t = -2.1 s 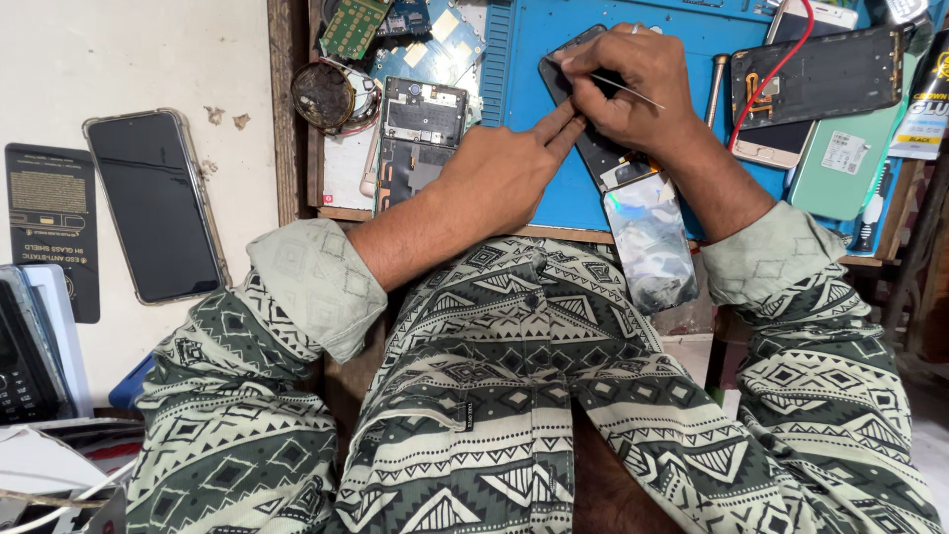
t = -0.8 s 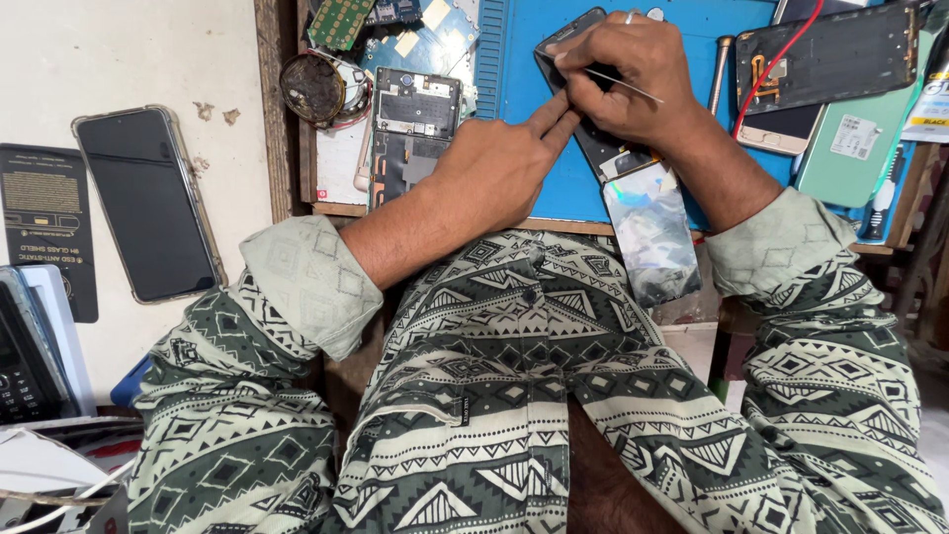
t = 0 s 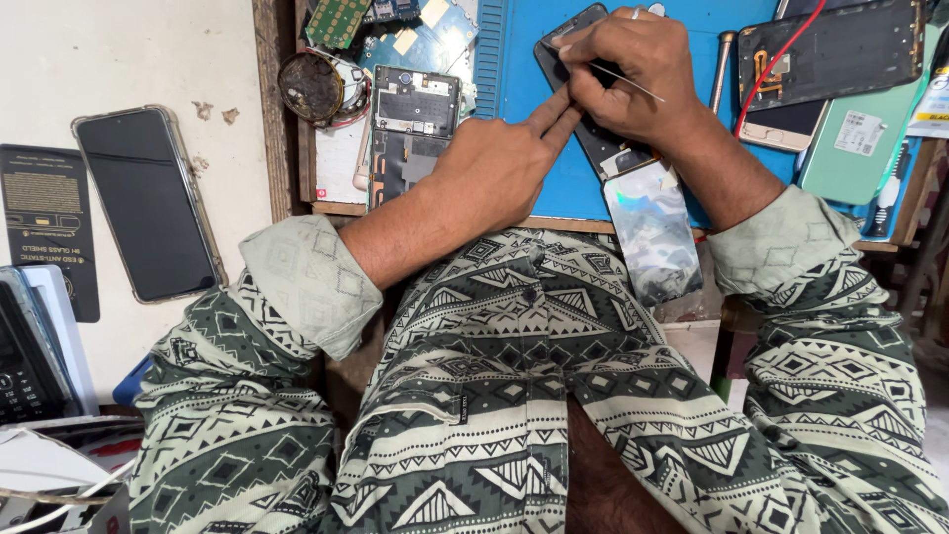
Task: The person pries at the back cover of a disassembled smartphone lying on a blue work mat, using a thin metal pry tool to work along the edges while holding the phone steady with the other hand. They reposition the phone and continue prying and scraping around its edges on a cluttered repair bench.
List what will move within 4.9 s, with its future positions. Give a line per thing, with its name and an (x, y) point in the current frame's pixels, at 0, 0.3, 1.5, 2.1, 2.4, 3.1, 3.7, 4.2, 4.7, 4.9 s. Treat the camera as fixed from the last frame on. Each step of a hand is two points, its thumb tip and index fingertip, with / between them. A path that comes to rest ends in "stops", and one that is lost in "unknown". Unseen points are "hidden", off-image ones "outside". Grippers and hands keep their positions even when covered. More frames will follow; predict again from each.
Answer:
dark phone panel with attached silver sheet: (623, 154) (623, 156) (622, 156) (619, 156) (618, 154) (620, 152) (619, 150) (601, 147) stops
thin metal pry tool: (623, 79) (625, 77) (626, 80) (619, 59) (624, 58) (620, 55) (633, 36) (607, 42) (597, 51) (599, 48)
left hand: (518, 173)/(565, 104) (523, 174)/(567, 106) (518, 176)/(562, 108) (515, 171)/(565, 99) (517, 170)/(565, 98) (516, 172)/(564, 94) (512, 57)/(518, 46) (515, 38)/(506, 33) (536, 26)/(524, 26) (543, 26)/(529, 26)
right hand: (581, 64)/(583, 62) (584, 62)/(583, 63) (577, 67)/(579, 65) (574, 48)/(570, 50) (569, 52)/(569, 50) (573, 47)/(571, 49) (581, 29)/(578, 30) (562, 35)/(557, 28) (560, 47)/(558, 30) (558, 46)/(560, 31)

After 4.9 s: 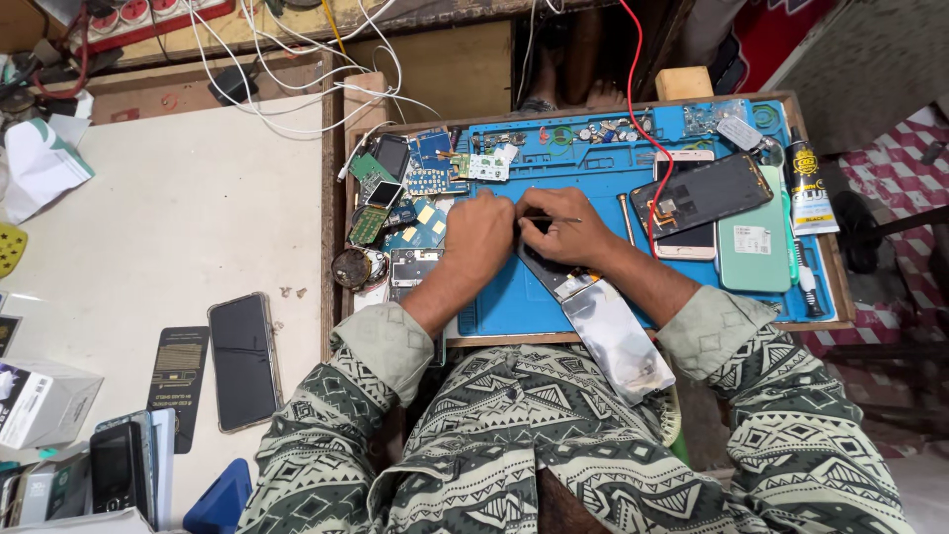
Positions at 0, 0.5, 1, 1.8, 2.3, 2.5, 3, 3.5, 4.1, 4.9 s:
dark phone panel with attached silver sheet: (574, 283) (574, 283) (569, 283) (585, 281) (591, 282) (592, 282) (594, 286) (597, 289) (604, 297) (610, 306)
left hand: (512, 214)/(503, 215) (513, 211)/(506, 213) (505, 218)/(497, 209) (511, 211)/(498, 206) (511, 214)/(500, 212) (510, 213)/(500, 211) (508, 216)/(500, 212) (505, 197)/(494, 195) (507, 194)/(488, 192) (459, 169)/(455, 179)
right hand: (522, 223)/(522, 214) (521, 223)/(521, 212) (518, 221)/(513, 212) (526, 229)/(516, 218) (534, 229)/(523, 218) (533, 229)/(524, 219) (533, 230)/(522, 220) (537, 233)/(524, 223) (545, 241)/(533, 229) (550, 247)/(538, 238)

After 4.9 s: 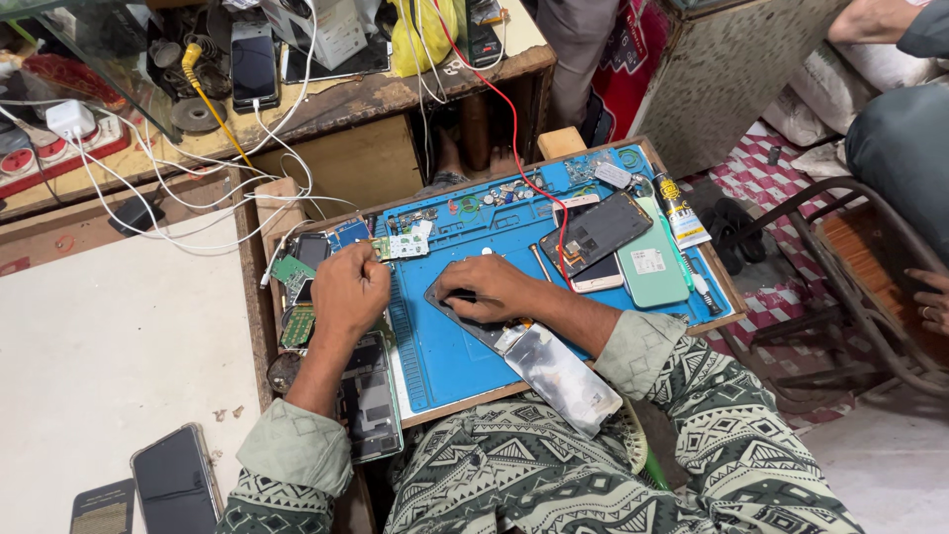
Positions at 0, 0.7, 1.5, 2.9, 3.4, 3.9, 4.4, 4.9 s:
dark phone panel with attached silver sheet: (509, 337) (519, 338) (530, 341) (528, 346) (530, 348) stops
thin metal pry tool: hidden hidden (512, 317) (509, 320) (519, 311) (516, 315) (595, 399) (593, 377)
left hand: (373, 260)/(371, 267) (438, 289)/(429, 281) (440, 286)/(436, 284) (430, 290)/(429, 288) (440, 299)/(432, 296) (423, 281)/(411, 280) (475, 374)/(453, 338) (461, 378)/(433, 332)
right hand: (455, 303)/(445, 298) (466, 306)/(457, 300) (477, 315)/(474, 300) (474, 313)/(475, 305) (481, 307)/(472, 298) (481, 324)/(477, 300) (543, 412)/(582, 378) (544, 379)/(569, 355)

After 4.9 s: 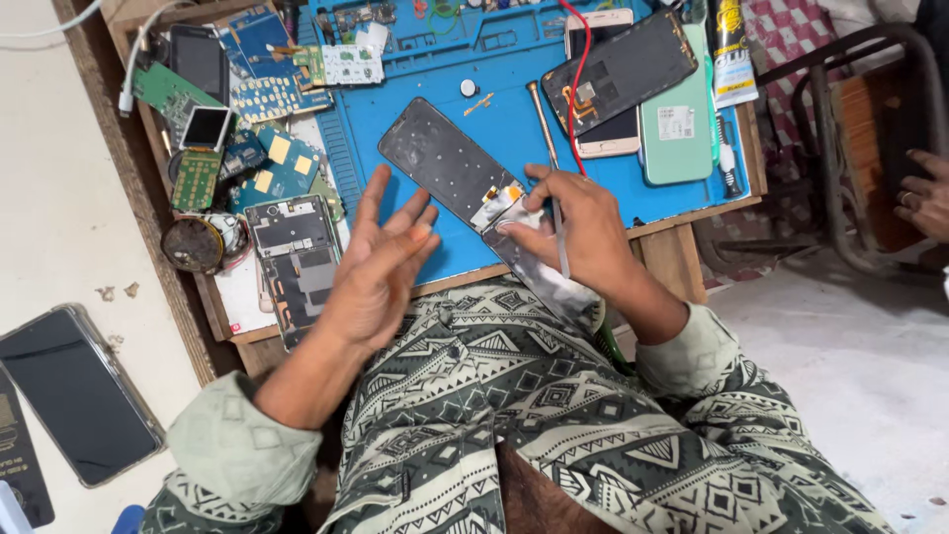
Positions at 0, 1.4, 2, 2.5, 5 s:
dark phone panel with attached silver sheet: (498, 205) (369, 141) (208, 144) hidden (344, 186)
thin metal pry tool: (560, 234) (511, 172) (516, 221) (500, 171) (614, 152)
red cable: (580, 62) (580, 62) outside hidden hidden
left hand: (418, 231)/(383, 172) (373, 144)/(358, 119) (206, 166)/(208, 128) unknown
right hand: (508, 234)/(538, 209) (451, 149)/(460, 139) (466, 205)/(467, 183) (471, 152)/(470, 120) (545, 137)/(568, 127)

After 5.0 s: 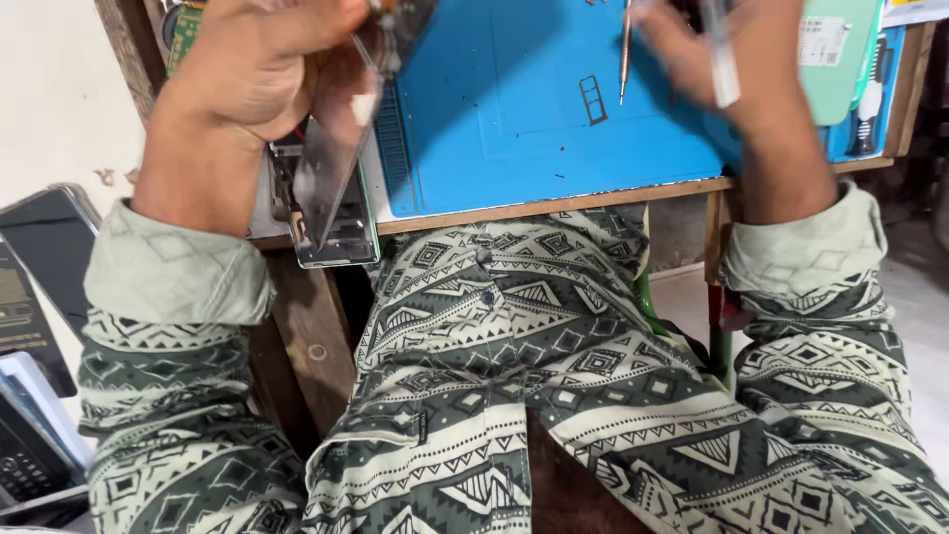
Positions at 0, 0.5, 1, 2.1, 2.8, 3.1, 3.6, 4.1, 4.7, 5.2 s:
dark phone panel with attached silver sheet: (371, 52) (343, 44) (481, 104) (477, 149) (513, 103) (447, 46) (473, 98) (498, 132) (511, 145) (504, 148)
thin metal pry tool: (719, 47) (662, 111) (642, 77) (631, 55) (706, 58) (745, 60) (679, 107) (753, 56) (659, 110) (623, 78)
slim metal screwdriver: (624, 52) (624, 52) (624, 52) (624, 52) (624, 52) (687, 69) outside (667, 7) stops
small black SIM tray: (593, 99) (612, 79) hidden outside outside outside stops
left hand: (355, 5)/(367, 6) outside (458, 67)/(479, 57) (468, 127)/(478, 94) (507, 70)/(523, 29) (429, 13)/(425, 16) (457, 76)/(474, 41) (500, 126)/(500, 70) (502, 193)/(486, 71) (496, 191)/(492, 81)
right hand: (632, 15)/(665, 6) (630, 97)/(637, 85) (623, 18)/outside (624, 9)/(635, 6) unknown

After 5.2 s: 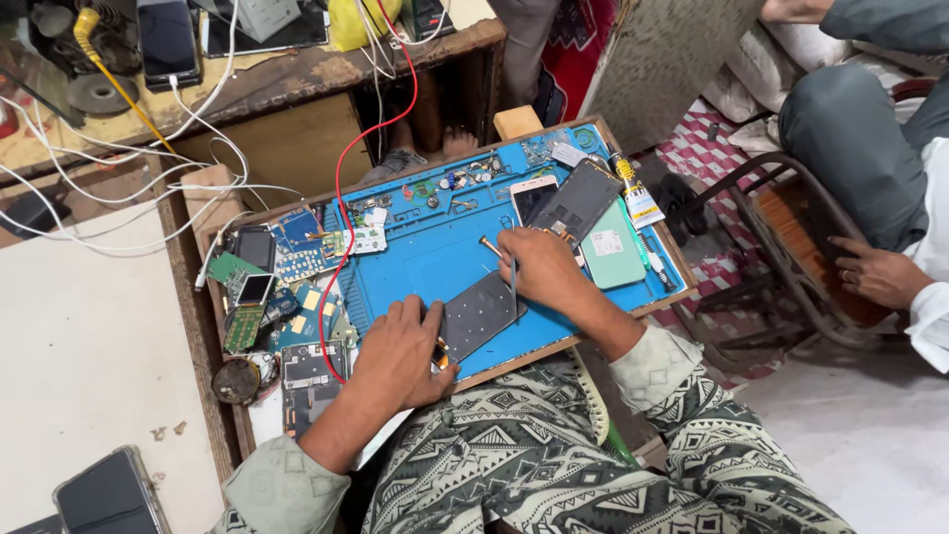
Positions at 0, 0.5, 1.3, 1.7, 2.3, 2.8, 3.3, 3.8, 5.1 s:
dark phone panel with attached silver sheet: (451, 341) (456, 323) (477, 312) (480, 316) (477, 309) (479, 308) (481, 308) stops
thin metal pry tool: (513, 285) (541, 267) (569, 278) (553, 277) (565, 291) (565, 295) (558, 300) (568, 294) (568, 296)
left hand: (453, 371)/(433, 304) (474, 356)/(446, 286) (494, 338)/(482, 280) (487, 344)/(480, 289) (489, 335)/(496, 287) (492, 333)/(499, 288) (493, 331)/(502, 287) stops
right hand: (502, 263)/(511, 256) (508, 242)/(517, 241) (539, 270)/(541, 265) (530, 271)/(530, 265) (535, 277)/(540, 276) (536, 281)/(540, 278) (536, 284)/(535, 279) (538, 277)/(543, 275) (540, 279)/(544, 277)

